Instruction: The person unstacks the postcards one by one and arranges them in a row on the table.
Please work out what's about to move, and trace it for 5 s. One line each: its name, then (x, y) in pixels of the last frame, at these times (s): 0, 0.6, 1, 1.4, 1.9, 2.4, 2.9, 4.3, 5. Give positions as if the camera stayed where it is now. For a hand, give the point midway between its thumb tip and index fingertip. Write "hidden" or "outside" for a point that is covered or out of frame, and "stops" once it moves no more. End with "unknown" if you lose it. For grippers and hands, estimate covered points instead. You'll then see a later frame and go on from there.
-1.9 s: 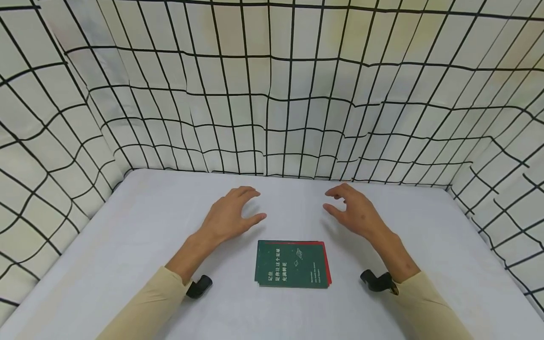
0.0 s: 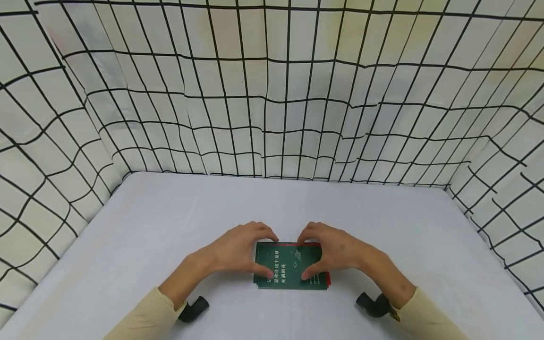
green postcard with white text: (292, 267) (290, 267) (290, 263) (290, 262) (286, 253) (281, 234) (277, 227) (264, 211) (251, 203)
left hand: (266, 258) (268, 264) (268, 266) (267, 264) (263, 255) (257, 235) (253, 229) (236, 213) (220, 206)
right hand: (288, 262) (288, 268) (287, 266) (288, 267) (283, 258) (277, 240) (275, 234) (275, 204) (267, 202)

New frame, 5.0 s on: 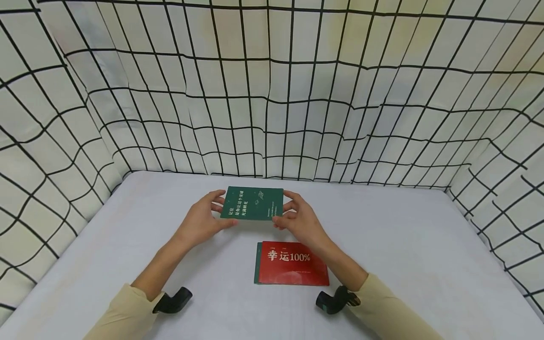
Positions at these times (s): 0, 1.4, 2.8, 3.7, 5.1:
green postcard with white text: (252, 203) (234, 202) (211, 202) (192, 205) (172, 208)
left hand: (221, 206) (204, 206) (182, 209) (161, 208) (142, 212)
right hand: (268, 203) (249, 208) (225, 210) (204, 219) (175, 224)

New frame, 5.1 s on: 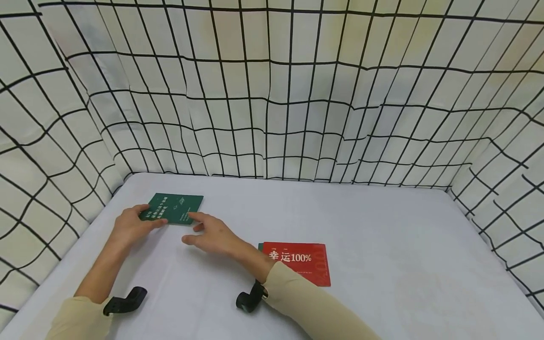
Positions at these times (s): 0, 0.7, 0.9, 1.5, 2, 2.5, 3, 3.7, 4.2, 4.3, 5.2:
left hand: (144, 213) (142, 217) (143, 217) (144, 216) (171, 208) (194, 203) (220, 210) (244, 225) (253, 232) (255, 234) (262, 249)
right hand: (176, 225) (174, 225) (174, 226) (178, 226) (203, 216) (230, 207) (245, 209) (267, 215) (275, 221) (276, 223) (283, 236)

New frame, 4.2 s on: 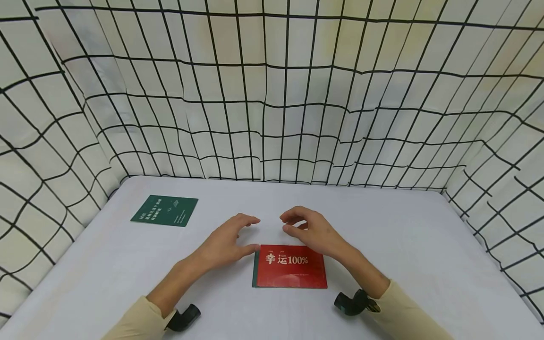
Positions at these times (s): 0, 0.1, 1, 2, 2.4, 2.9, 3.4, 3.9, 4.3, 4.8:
red postcard printed 幸运100%: (292, 266) (292, 266) (292, 266) (292, 266) (292, 265) (291, 264) (289, 259) (285, 249) (278, 237) (272, 227)
left hand: (249, 234) (251, 236) (259, 252) (260, 258) (261, 259) (261, 261) (261, 257) (258, 249) (252, 238) (246, 229)
right hand: (272, 223) (273, 225) (280, 239) (278, 260) (279, 266) (279, 267) (276, 262) (274, 253) (273, 230) (281, 214)

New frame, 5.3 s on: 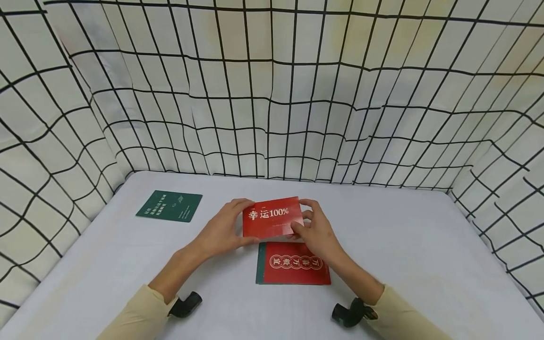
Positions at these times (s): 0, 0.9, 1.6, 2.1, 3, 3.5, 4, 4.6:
red postcard printed 幸运100%: (273, 217) (261, 209) (251, 207) (244, 207) (234, 210) (230, 211) (225, 211) (224, 210)
left hand: (247, 221) (228, 211) (218, 213) (212, 213) (204, 216) (200, 217) stops
right hand: (284, 211) (276, 207) (266, 212) (260, 214) (249, 217) (244, 218) stops

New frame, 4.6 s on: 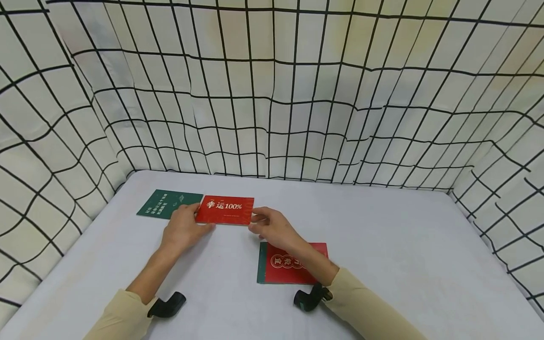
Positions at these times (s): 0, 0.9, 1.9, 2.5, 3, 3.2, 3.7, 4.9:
left hand: (197, 215) (199, 215) (219, 213) (231, 217) (239, 222) (241, 223) (249, 229) (260, 245)
right hand: (241, 218) (239, 222) (251, 219) (261, 220) (269, 224) (271, 225) (275, 228) (285, 239)

